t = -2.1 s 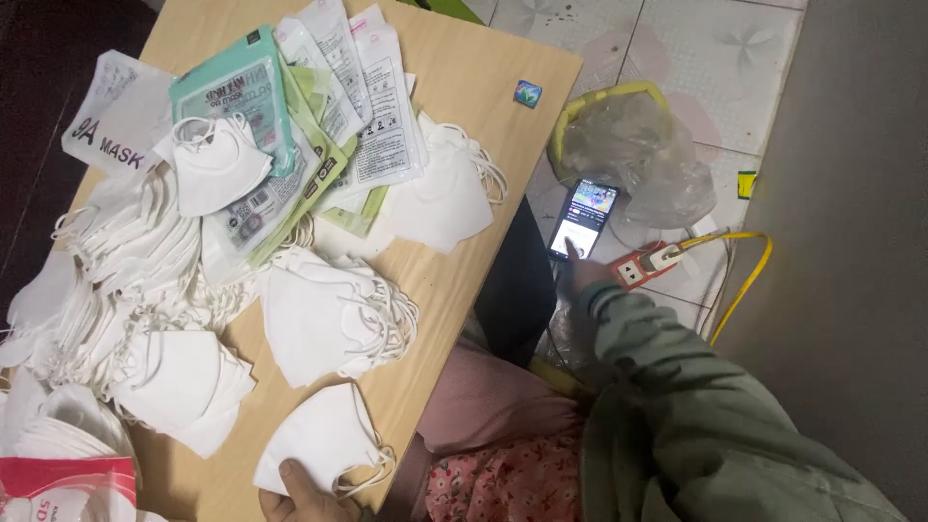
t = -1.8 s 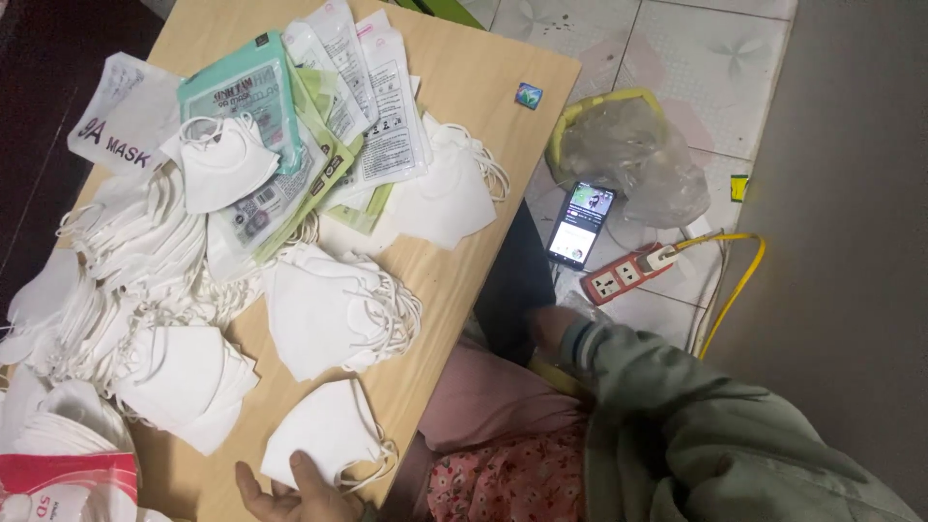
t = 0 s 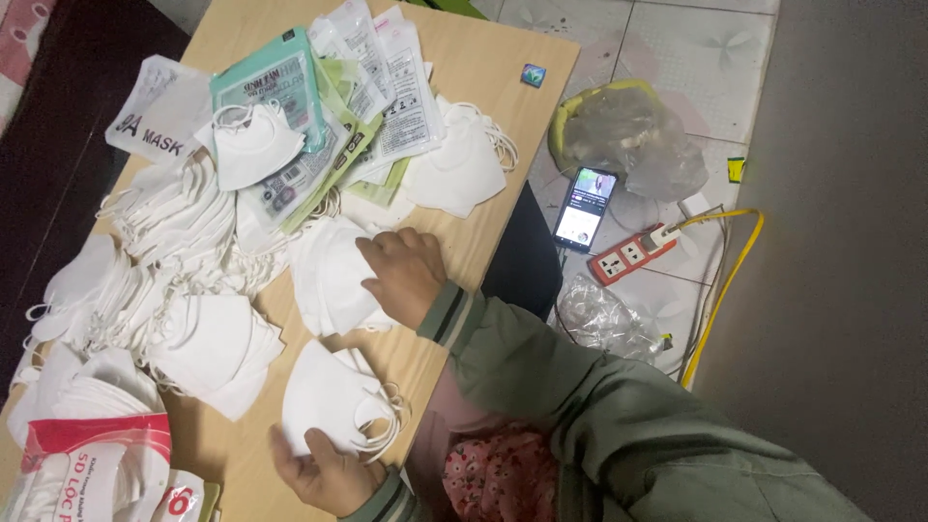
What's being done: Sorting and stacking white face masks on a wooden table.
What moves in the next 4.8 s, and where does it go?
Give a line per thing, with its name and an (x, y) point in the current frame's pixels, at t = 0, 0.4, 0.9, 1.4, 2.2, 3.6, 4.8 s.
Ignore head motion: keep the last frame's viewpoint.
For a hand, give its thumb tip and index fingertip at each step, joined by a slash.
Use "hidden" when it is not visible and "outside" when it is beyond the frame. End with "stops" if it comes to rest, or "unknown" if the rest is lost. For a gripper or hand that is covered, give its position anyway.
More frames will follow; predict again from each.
white face mask: (344, 278) (345, 281) (327, 402) (342, 402) hidden hidden hidden
white face mask: hidden hidden (350, 276) (349, 280) (321, 410) hidden hidden
white face mask: hidden hidden hidden hidden hidden (345, 274) (327, 407)
left hand: (309, 502)/(303, 481) (308, 438)/(305, 415) (303, 436)/(303, 416) (322, 429)/(258, 445) (302, 442)/(301, 419) (306, 440)/(311, 429) (313, 437)/(316, 421)
right hand: (368, 276)/(366, 266) (368, 276)/(362, 269) (336, 361)/(333, 349) (385, 275)/(381, 262) (349, 408)/(350, 390) (358, 318)/(354, 302) (343, 342)/(352, 342)

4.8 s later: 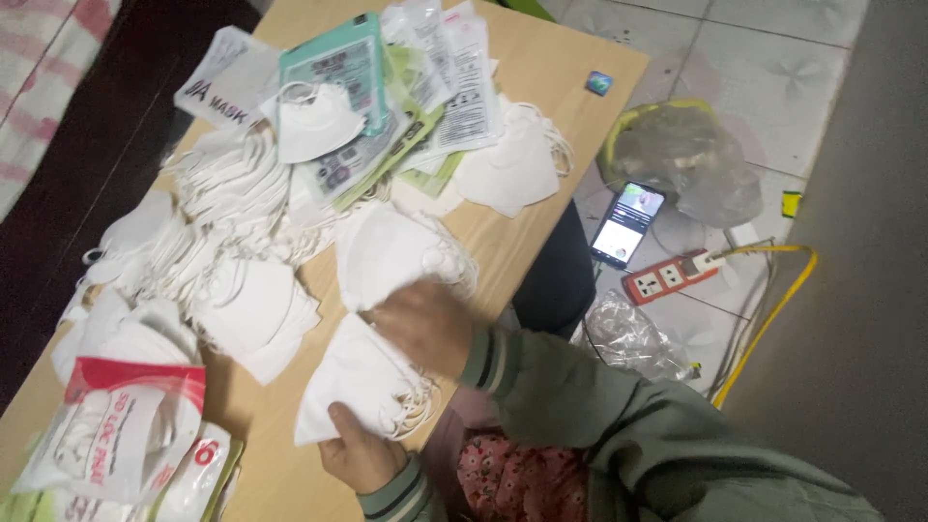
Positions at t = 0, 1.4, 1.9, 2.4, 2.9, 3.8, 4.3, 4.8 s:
white face mask: (392, 257) (368, 286) (358, 390) (363, 382) hidden hidden hidden hidden
white face mask: hidden hidden (391, 259) (385, 266) (355, 389) hidden hidden hidden
white face mask: hidden hidden hidden hidden (394, 269) (359, 389) (362, 386) (368, 381)
left hand: (334, 412)/(338, 396) (344, 421)/(280, 435) (350, 417)/(280, 438) (353, 417)/(326, 401) (326, 428)/(336, 409) (306, 462)/(334, 399) (332, 418)/(316, 401) (348, 409)/(331, 399)
right hand: (375, 321)/(384, 323) (408, 275)/(408, 267) (388, 335)/(386, 333) (420, 265)/(413, 259) (390, 385)/(394, 373) (361, 401)/(359, 392) (364, 402)/(361, 389) (379, 326)/(371, 304)

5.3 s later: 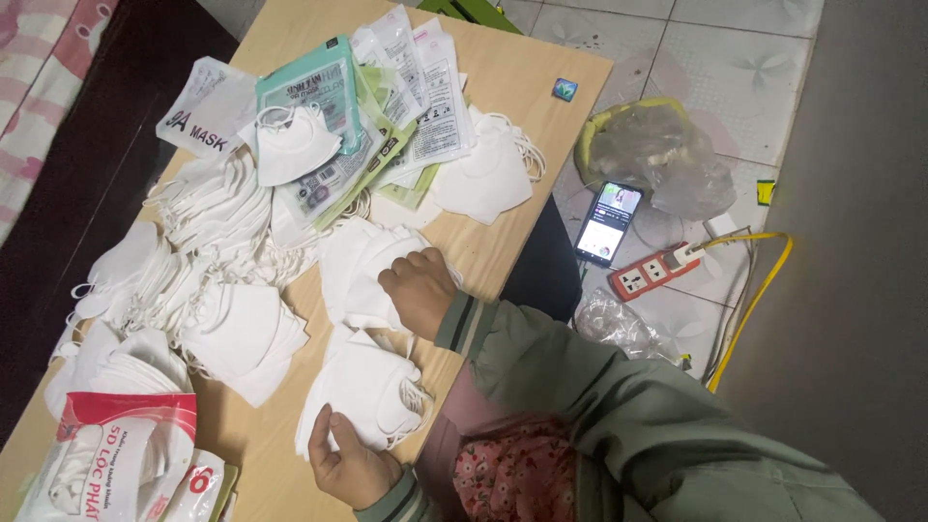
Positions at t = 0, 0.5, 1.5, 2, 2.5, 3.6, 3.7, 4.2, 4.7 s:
white face mask: (368, 278) (365, 280) (351, 370) (343, 418) (350, 403) hidden hidden hidden hidden
white face mask: hidden hidden hidden hidden (375, 280) (375, 280) (372, 282) (357, 339) (364, 395)
left hand: (336, 421)/(329, 410) (335, 419)/(330, 409) (298, 461)/(330, 412) (301, 464)/(328, 415) (328, 429)/(330, 412) (333, 445)/(333, 428) (336, 437)/(338, 423) (347, 423)/(282, 441) (350, 417)/(320, 407)
right hand: (398, 291)/(392, 287) (394, 290)/(383, 259) (372, 367)/(366, 366) (354, 394)/(346, 391) (362, 371)/(356, 367) (395, 284)/(391, 239) (397, 280)/(390, 253) (374, 320)/(362, 304) (368, 380)/(357, 372)

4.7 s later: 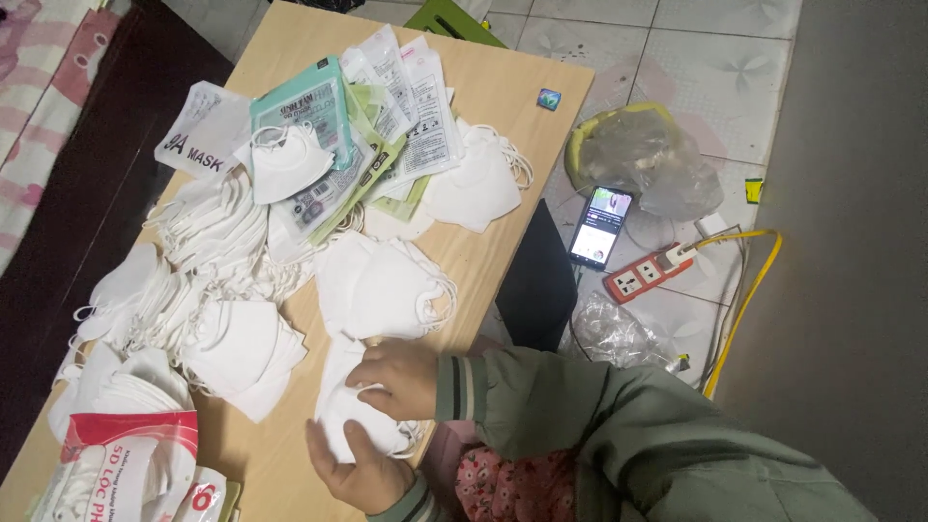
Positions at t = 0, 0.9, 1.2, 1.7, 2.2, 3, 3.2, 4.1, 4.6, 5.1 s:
white face mask: (377, 290) (364, 300) (363, 402) (370, 400) (370, 400) hidden hidden hidden hidden hidden
white face mask: hidden hidden (385, 290) (369, 291) (368, 290) (370, 406) (369, 405) hidden hidden hidden
white face mask: hidden hidden hidden hidden hidden hidden (364, 293) (365, 409) (377, 406) (376, 400)
white face mask: hidden hidden hidden hidden hidden hidden hidden (381, 293) (362, 296) (370, 291)
left hand: (350, 431)/(319, 423) (342, 435)/(340, 415) (349, 433)/(340, 417) (354, 429)/(334, 420) (354, 432)/(345, 418) (352, 432)/(320, 427) (353, 432)/(299, 439) (333, 464)/(353, 448) (349, 433)/(342, 420) (360, 434)/(330, 428)
right hand: (366, 393)/(355, 385) (387, 298)/(378, 282) (372, 390)/(361, 378) (395, 296)/(389, 275) (390, 285)/(378, 273) (378, 324)/(367, 301) (394, 293)/(387, 277) (371, 389)/(358, 383) (400, 310)/(387, 284) (412, 289)/(396, 273)

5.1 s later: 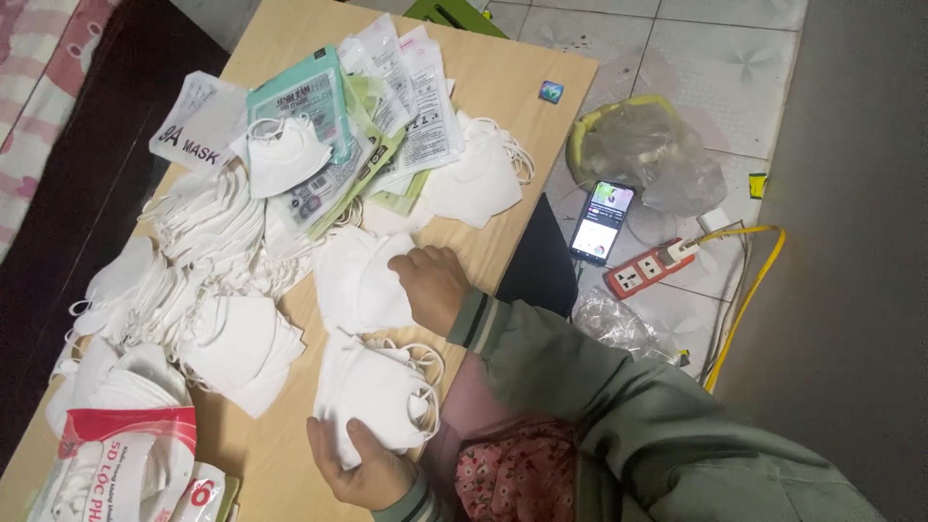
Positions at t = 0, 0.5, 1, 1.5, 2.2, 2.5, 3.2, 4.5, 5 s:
white face mask: (367, 284) (370, 399) (370, 396) (373, 392) hidden hidden hidden hidden hidden
white face mask: hidden (369, 286) (369, 286) (360, 281) (370, 398) (369, 396) (366, 396) hidden hidden
white face mask: hidden hidden hidden hidden (379, 283) (379, 283) (363, 289) (375, 393) hidden
white face mask: hidden hidden hidden hidden hidden hidden hidden (356, 282) (360, 350)
left hand: (356, 428)/(326, 422) (338, 450)/(338, 411) (347, 430)/(338, 417) (347, 426)/(338, 417) (347, 426)/(340, 404) (341, 435)/(334, 413) (349, 428)/(325, 424) (354, 425)/(332, 415) (351, 434)/(356, 412)
right hand: (409, 282)/(393, 266) (376, 378)/(360, 371) (386, 304)/(379, 250) (394, 284)/(379, 264) (366, 390)/(351, 380) (373, 383)/(370, 338) (402, 284)/(389, 250) (384, 280)/(368, 241) (397, 307)/(378, 300)

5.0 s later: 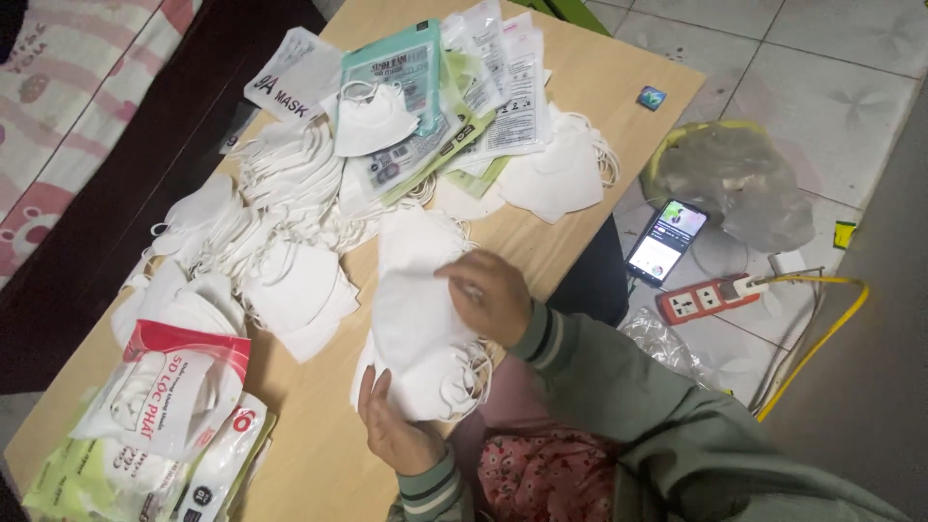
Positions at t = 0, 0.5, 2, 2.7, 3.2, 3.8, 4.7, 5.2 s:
white face mask: (415, 319) (410, 365) hidden hidden hidden hidden hidden hidden
white face mask: hidden hidden (409, 261) (412, 254) (408, 373) (408, 371) hidden hidden
white face mask: hidden hidden hidden hidden (442, 248) (442, 248) (384, 293) (413, 363)
left hand: (389, 398)/(396, 378) (390, 392)/(387, 375) (381, 397)/(385, 383) (392, 391)/(334, 400) (381, 400)/(380, 381) (382, 396)/(374, 380) (388, 404)/(387, 380) (384, 398)/(377, 379)
right hand: (456, 285)/(440, 275) (439, 301)/(423, 290) (424, 274)/(423, 233) (435, 249)/(436, 232) (415, 368)/(419, 353) (432, 274)/(428, 234) (435, 302)/(428, 291) (428, 299)/(421, 286)

